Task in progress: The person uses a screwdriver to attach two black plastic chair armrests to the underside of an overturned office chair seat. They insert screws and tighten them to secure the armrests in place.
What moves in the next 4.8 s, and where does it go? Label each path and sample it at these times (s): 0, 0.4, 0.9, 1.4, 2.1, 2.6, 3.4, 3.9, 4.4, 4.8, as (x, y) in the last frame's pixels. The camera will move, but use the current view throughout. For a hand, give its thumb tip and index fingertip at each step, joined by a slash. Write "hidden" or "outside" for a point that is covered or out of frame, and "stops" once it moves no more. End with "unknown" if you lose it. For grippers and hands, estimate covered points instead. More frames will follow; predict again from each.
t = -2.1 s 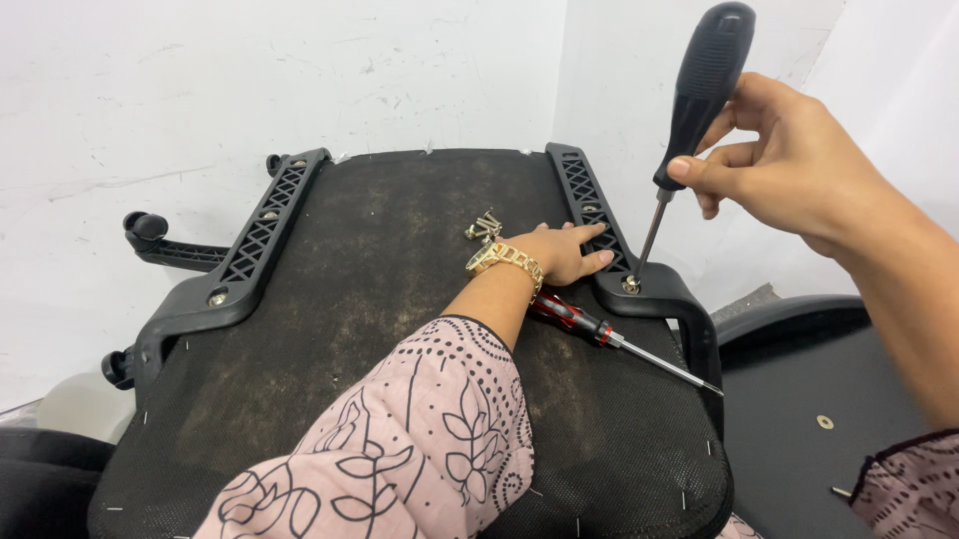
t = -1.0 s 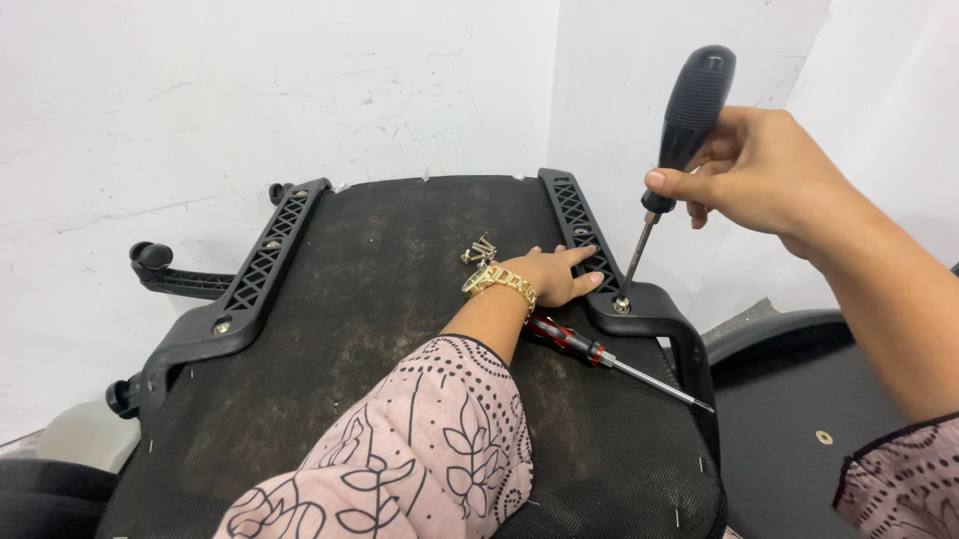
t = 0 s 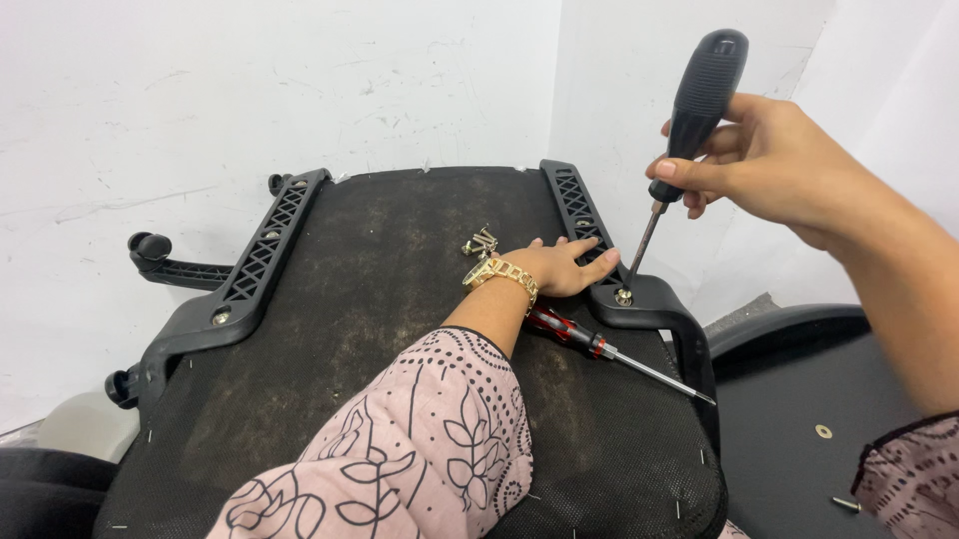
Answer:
left hand: (619, 257)/(595, 241) (613, 263)/(593, 239) (608, 265)/(594, 240) (595, 264)/(594, 239) (592, 267)/(591, 241) (592, 270)/(592, 243) (593, 271)/(594, 243) (595, 272)/(594, 245) (593, 273)/(593, 246) (587, 263)/(590, 240)
right hand: (655, 170)/(662, 144) (645, 175)/(691, 158) (671, 179)/(675, 159) (663, 167)/(692, 74) (642, 144)/(692, 34) (693, 111)/(699, 46) (712, 114)/(743, 58) (735, 88)/(722, 41) (714, 87)/(735, 44) (728, 66)/(723, 36)

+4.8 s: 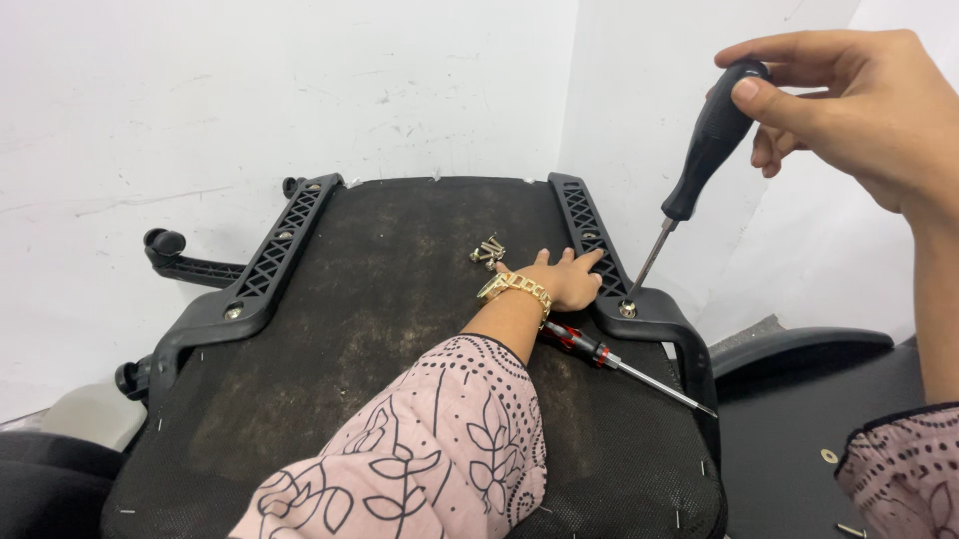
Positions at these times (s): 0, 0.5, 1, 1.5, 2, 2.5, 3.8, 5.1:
right hand: (739, 90)/(735, 62) (735, 91)/(733, 67) (723, 90)/(722, 62) (716, 96)/(729, 62) (738, 104)/(747, 65) (723, 99)/(727, 61) (709, 102)/(715, 54) (718, 97)/(745, 55)

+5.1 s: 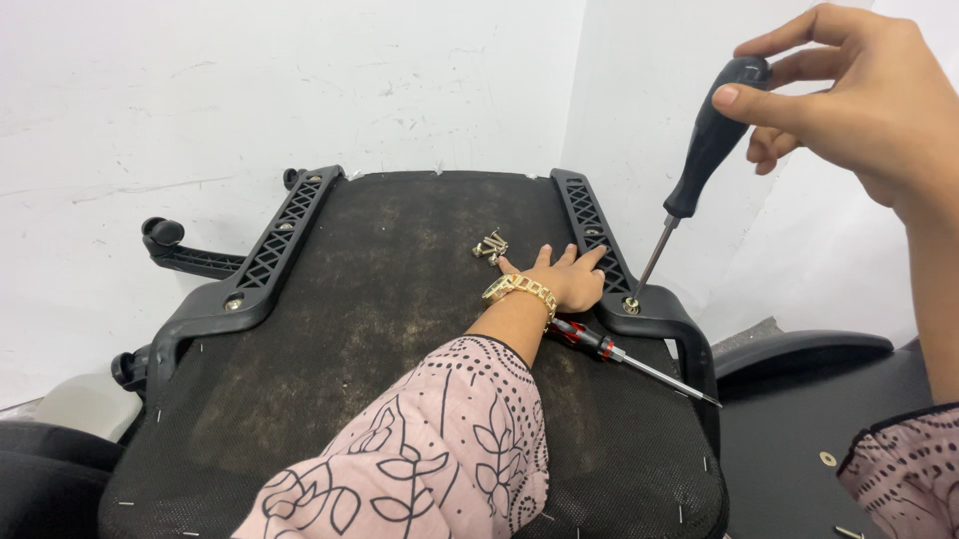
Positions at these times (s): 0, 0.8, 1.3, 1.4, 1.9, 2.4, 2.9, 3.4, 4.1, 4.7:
black-handled screwdriver: (695, 175) (684, 177) (669, 171) (672, 170) (681, 169) (685, 171) (686, 169) (685, 168) (687, 172) (687, 176)
right hand: (727, 95)/(755, 52) (716, 87)/(732, 69) (708, 74)/(702, 51) (700, 73)/(710, 52) (723, 76)/(723, 51) (722, 76)/(737, 55) (715, 86)/(750, 67) (718, 82)/(742, 52) (716, 77)/(745, 61) (720, 68)/(753, 57)

